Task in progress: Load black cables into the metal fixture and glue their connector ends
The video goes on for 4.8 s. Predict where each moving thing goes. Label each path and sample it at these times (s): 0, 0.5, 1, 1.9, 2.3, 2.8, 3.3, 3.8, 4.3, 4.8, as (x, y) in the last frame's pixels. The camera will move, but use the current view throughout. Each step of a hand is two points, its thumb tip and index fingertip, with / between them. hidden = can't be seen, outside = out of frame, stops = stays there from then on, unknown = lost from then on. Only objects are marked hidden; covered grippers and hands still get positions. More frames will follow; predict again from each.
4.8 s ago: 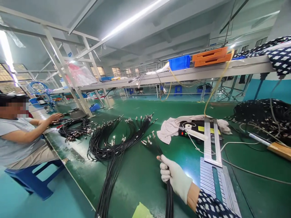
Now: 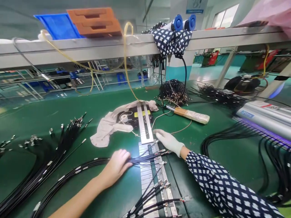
bundle of black cables with metal connectors: (75, 171) (74, 177) (83, 173) (75, 178) (84, 172) (90, 170) (86, 172) (83, 174) (94, 168) (99, 165)
left hand: (133, 166)/(132, 162) (118, 178)/(120, 182) (146, 161)/(147, 159) (127, 168)/(129, 163) (138, 164)/(142, 164) (141, 163)/(146, 163) (135, 169)/(144, 163) (131, 173)/(137, 173) (137, 167)/(145, 166) (140, 168)/(145, 167)
right hand: (155, 133)/(152, 133) (158, 145)/(155, 142) (165, 150)/(161, 150) (165, 151)/(160, 152) (165, 151)/(160, 152) (165, 151)/(160, 152) (165, 152)/(161, 153) (167, 159)/(163, 160) stops

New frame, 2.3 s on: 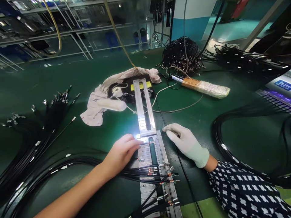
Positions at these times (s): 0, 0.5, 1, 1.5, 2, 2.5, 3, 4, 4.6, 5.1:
bundle of black cables with metal connectors: (66, 163) (73, 160) (68, 162) (65, 165) (79, 158) (84, 155) (68, 166) (63, 165) (75, 159) (63, 167)
left hand: (137, 146)/(142, 146) (141, 145)/(146, 145) (134, 152)/(144, 145) (129, 156)/(136, 155) (136, 149)/(146, 147) (139, 150)/(146, 149) (132, 163)/(140, 157) (132, 158)/(140, 155) (136, 155)/(143, 153) (143, 169)/(148, 162)
right hand: (168, 132)/(163, 132) (169, 132)/(163, 133) (168, 133)/(164, 134) (171, 140)/(166, 142) (170, 140)/(166, 142) (170, 141)/(166, 142) (171, 141)/(166, 143) (171, 141)/(166, 143) (170, 141)/(165, 143) (171, 146)/(166, 146)

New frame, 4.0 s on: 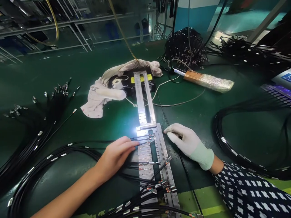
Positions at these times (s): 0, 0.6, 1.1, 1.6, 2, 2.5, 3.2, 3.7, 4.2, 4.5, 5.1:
bundle of black cables with metal connectors: (64, 151) (75, 146) (64, 153) (63, 154) (66, 152) (77, 146) (70, 150) (64, 154) (78, 146) (81, 145) (70, 152)
left hand: (131, 148)/(139, 146) (135, 146)/(143, 144) (142, 159)/(148, 153) (122, 156)/(123, 155) (132, 155)/(140, 152) (129, 152)/(140, 147) (128, 157)/(141, 148) (132, 161)/(134, 162) (137, 153)/(146, 152) (138, 153)/(148, 151) (131, 165)/(141, 155)
right hand: (170, 134)/(165, 136) (170, 133)/(165, 136) (171, 138)/(165, 138) (158, 154)/(162, 158) (168, 144)/(165, 134) (168, 142)/(165, 137) (168, 142)/(164, 139) (170, 143)/(166, 141) (170, 143)/(166, 141) (170, 143)/(166, 142) (171, 146)/(166, 144)

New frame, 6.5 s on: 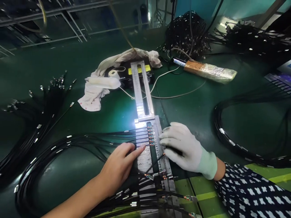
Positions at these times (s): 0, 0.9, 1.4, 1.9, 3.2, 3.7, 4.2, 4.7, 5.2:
bundle of black cables with metal connectors: (66, 144) (57, 147) (63, 143) (62, 144) (67, 139) (73, 135) (72, 135) (71, 134) (75, 132)
left hand: (131, 157)/(144, 148) (129, 156)/(139, 151) (131, 157)/(140, 152) (127, 158)/(141, 151) (96, 173)/(105, 167) (103, 170)/(112, 162) unknown
right hand: (165, 150)/(161, 147) (172, 140)/(168, 144) (171, 141)/(167, 145) (168, 142)/(164, 135) (176, 146)/(167, 137) (178, 175)/(173, 176) (175, 170)/(172, 172) (172, 145)/(168, 149) (170, 140)/(163, 138)

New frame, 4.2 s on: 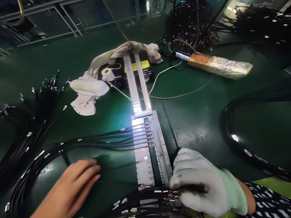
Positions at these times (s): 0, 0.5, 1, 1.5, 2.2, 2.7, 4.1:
bundle of black cables with metal connectors: (58, 149) (55, 150) (60, 148) (51, 154) (57, 151) (60, 149) outside
right hand: (181, 191)/(177, 193) (176, 158)/(172, 165) (174, 150)/(166, 148) (172, 151)/(163, 148) (172, 151)/(163, 147) (172, 149)/(164, 148) (171, 152)/(166, 151)

